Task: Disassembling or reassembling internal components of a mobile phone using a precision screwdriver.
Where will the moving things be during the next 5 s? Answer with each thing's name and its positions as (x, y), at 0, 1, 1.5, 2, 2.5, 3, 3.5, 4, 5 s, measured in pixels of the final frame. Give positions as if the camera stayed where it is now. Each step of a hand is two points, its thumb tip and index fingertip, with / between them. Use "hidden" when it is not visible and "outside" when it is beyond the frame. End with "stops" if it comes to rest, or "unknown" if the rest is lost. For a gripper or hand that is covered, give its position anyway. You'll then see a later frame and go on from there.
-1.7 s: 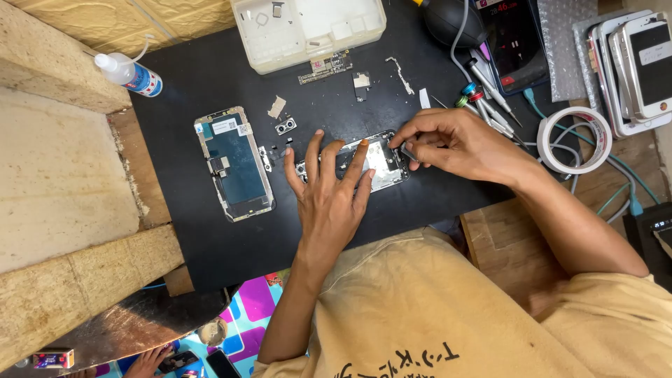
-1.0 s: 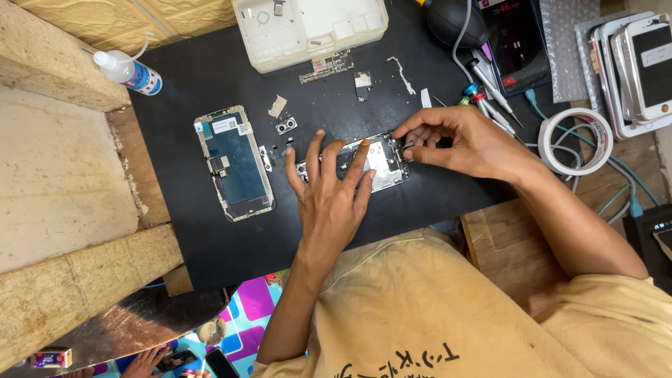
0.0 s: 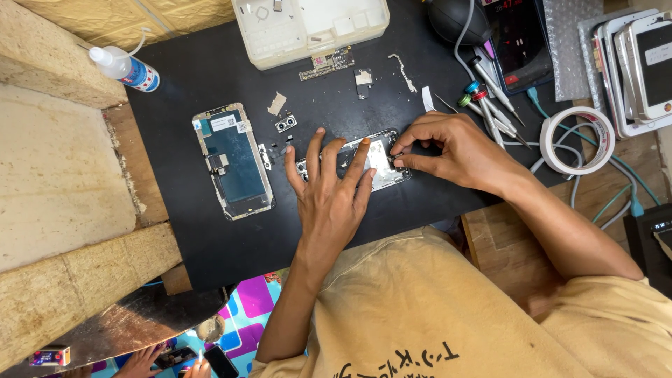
right hand: (397, 165)/(394, 156) (396, 175)/(399, 155) (400, 178)/(399, 156) (399, 178)/(396, 158) (402, 172)/(399, 160) (402, 174)/(404, 170) (402, 174)/(400, 169) (400, 169)/(403, 158) (406, 163)/(405, 159)

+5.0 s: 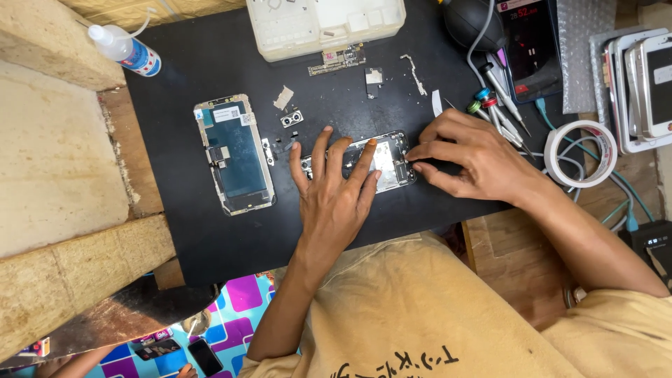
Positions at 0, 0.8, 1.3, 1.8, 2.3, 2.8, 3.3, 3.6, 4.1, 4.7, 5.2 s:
black and silver speaker module: (374, 82) (374, 82) (374, 82) (379, 93) (405, 147) (402, 149) stops
right hand: (414, 167)/(412, 162) (407, 179)/(405, 179) (398, 92)/(392, 75) (379, 90)/(383, 80) (408, 147)/(402, 138) (404, 148)/(398, 138) (406, 144)/(406, 134) (409, 162)/(406, 157) (403, 165)/(397, 156) (401, 170)/(395, 157) (415, 146)/(398, 145)

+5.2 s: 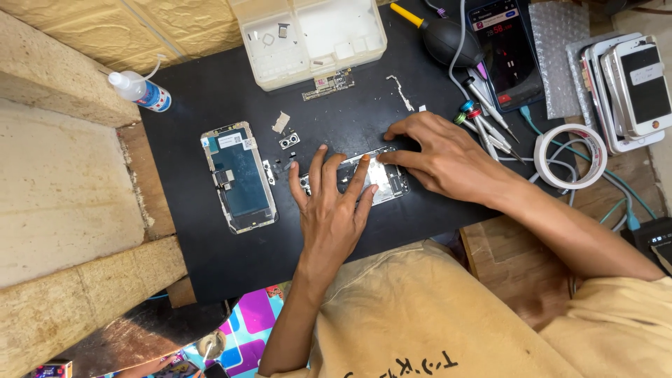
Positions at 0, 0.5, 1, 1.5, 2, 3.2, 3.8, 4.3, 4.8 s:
left hand: (376, 185)/(367, 161) (375, 185)/(368, 162) (376, 185)/(367, 160) (390, 191)/(376, 164) (399, 197)/(381, 161) (393, 193)/(381, 162) stops
right hand: (403, 158)/(388, 159) (393, 162)/(387, 163) (401, 167)/(394, 163) (402, 165)/(393, 161) (400, 168)/(398, 159) (403, 172)/(397, 166) (403, 185)/(395, 179) (387, 169)/(395, 164) (388, 173)/(395, 162)

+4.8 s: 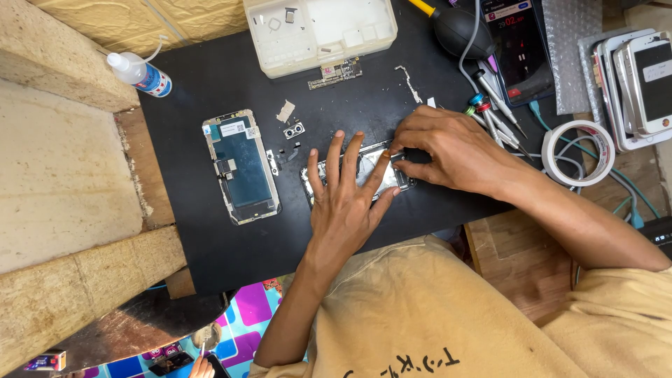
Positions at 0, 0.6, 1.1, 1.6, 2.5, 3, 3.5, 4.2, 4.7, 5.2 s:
red-capped precision screwdriver: (500, 124) (500, 124) (500, 124) (500, 124) (500, 124) (500, 124) (500, 124) (443, 137) (438, 144) (439, 145)
right hand: (396, 166)/(403, 155) (399, 168)/(398, 154) (399, 171)/(397, 156) (400, 169)/(396, 155) (405, 171)/(407, 166) (413, 182)/(399, 169) (486, 138)/(504, 131) (418, 150)/(430, 131) (415, 155)/(427, 141) (414, 156)/(425, 143)

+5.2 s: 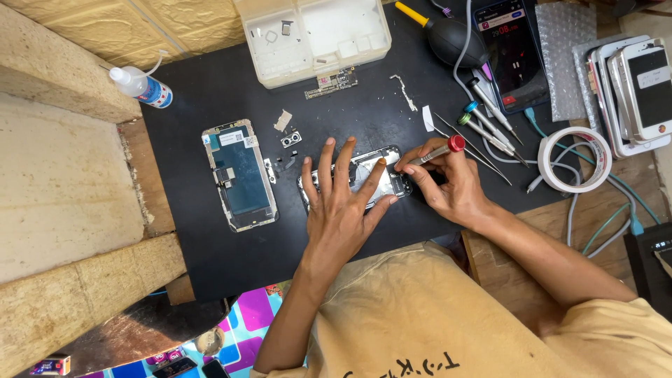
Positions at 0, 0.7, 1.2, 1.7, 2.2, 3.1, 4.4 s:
red-capped precision screwdriver: (432, 155) (431, 159) (448, 140) (435, 153) (431, 158) (440, 168) (449, 89)
left hand: (396, 198)/(384, 163) (398, 200)/(384, 167) (392, 230)/(380, 173) (385, 229)/(379, 167) (384, 213)/(377, 164) (384, 209)/(381, 159) (383, 201)/(382, 155)
right hand: (408, 166)/(419, 154) (408, 168)/(420, 157) (427, 151)/(441, 133) (409, 165)/(423, 151) (405, 167)/(420, 155) (415, 177)/(432, 165) (431, 102)/(480, 60)

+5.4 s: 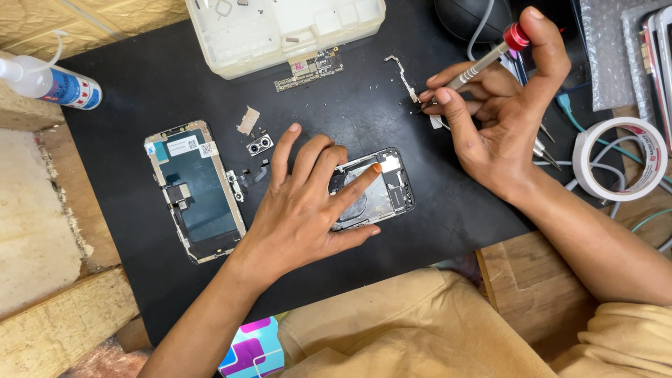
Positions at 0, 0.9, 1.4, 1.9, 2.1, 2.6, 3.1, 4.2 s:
red-capped precision screwdriver: (472, 71) (476, 68) (470, 72) (469, 74) (462, 77) (461, 77) (462, 80) (436, 204)
right hand: (441, 89)/(529, 20) (444, 87)/(531, 19) (438, 89)/(512, 35) (438, 92)/(512, 33) (437, 95)/(503, 31) (436, 97)/(500, 34) (439, 97)/(507, 36) (421, 213)/(460, 188)

